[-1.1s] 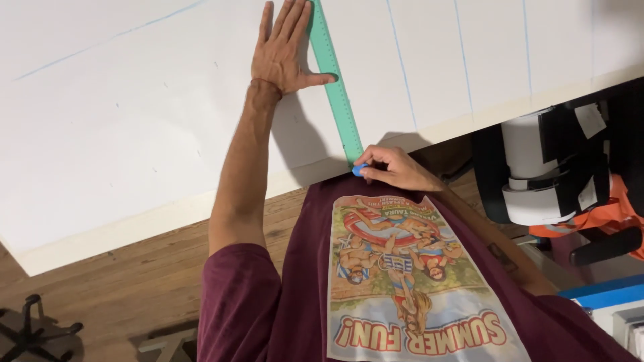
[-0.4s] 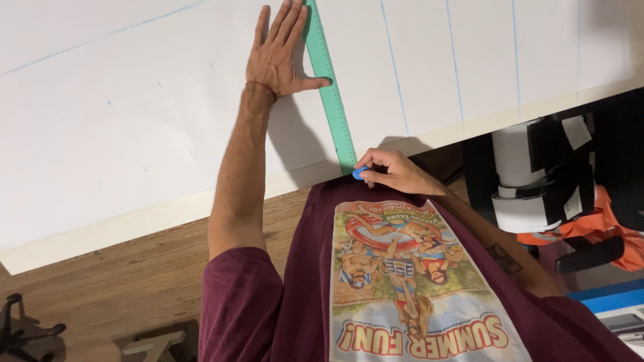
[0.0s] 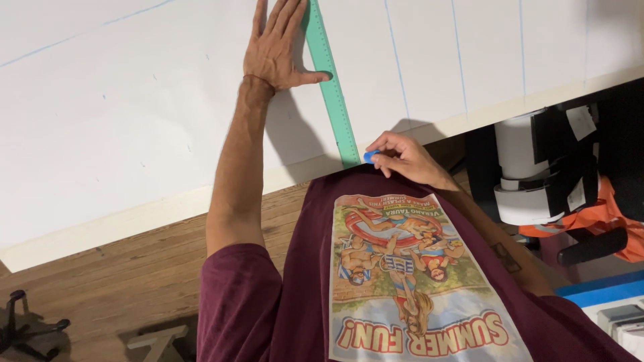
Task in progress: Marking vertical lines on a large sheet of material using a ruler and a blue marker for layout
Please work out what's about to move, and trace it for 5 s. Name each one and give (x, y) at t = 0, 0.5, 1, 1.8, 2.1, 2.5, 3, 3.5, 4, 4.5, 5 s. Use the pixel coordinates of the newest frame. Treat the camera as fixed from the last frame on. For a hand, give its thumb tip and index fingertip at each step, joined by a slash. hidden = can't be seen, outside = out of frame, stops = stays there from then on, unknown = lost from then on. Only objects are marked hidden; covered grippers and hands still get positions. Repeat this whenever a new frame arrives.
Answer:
green plastic ruler: (329, 76) (323, 73) (315, 67) (315, 67) (318, 65) (319, 63) (314, 68) (316, 67) (322, 70) (286, 84) (264, 93)
blue marking chalk: (371, 157) (421, 5) outside outside (354, 117) (362, 24) outside outside (365, 153) (434, 129) (400, 137)
left hand: (331, 80)/(305, 0) (330, 82)/outside (323, 85)/(295, 1) (323, 86)/(295, 2) (327, 84)/outside (327, 83)/outside (323, 88)/(297, 4) (324, 87)/(298, 3) (329, 84)/(302, 1) (296, 99)/(259, 23) (270, 108)/(237, 33)
right hand: (373, 160)/(368, 155) (420, 2)/outside outside (313, 7)/(314, 1) (350, 122)/(350, 119) (361, 37)/(362, 31) outside (312, 5)/(318, 6) (359, 155)/(362, 153) (437, 129)/(438, 125) (402, 137)/(402, 134)

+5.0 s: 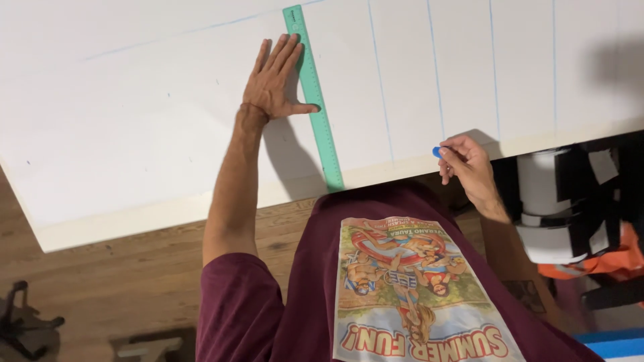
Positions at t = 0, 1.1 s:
blue marking chalk: (439, 152) (415, 155)
right hand: (441, 151)/(441, 149) (418, 153)/(418, 151)

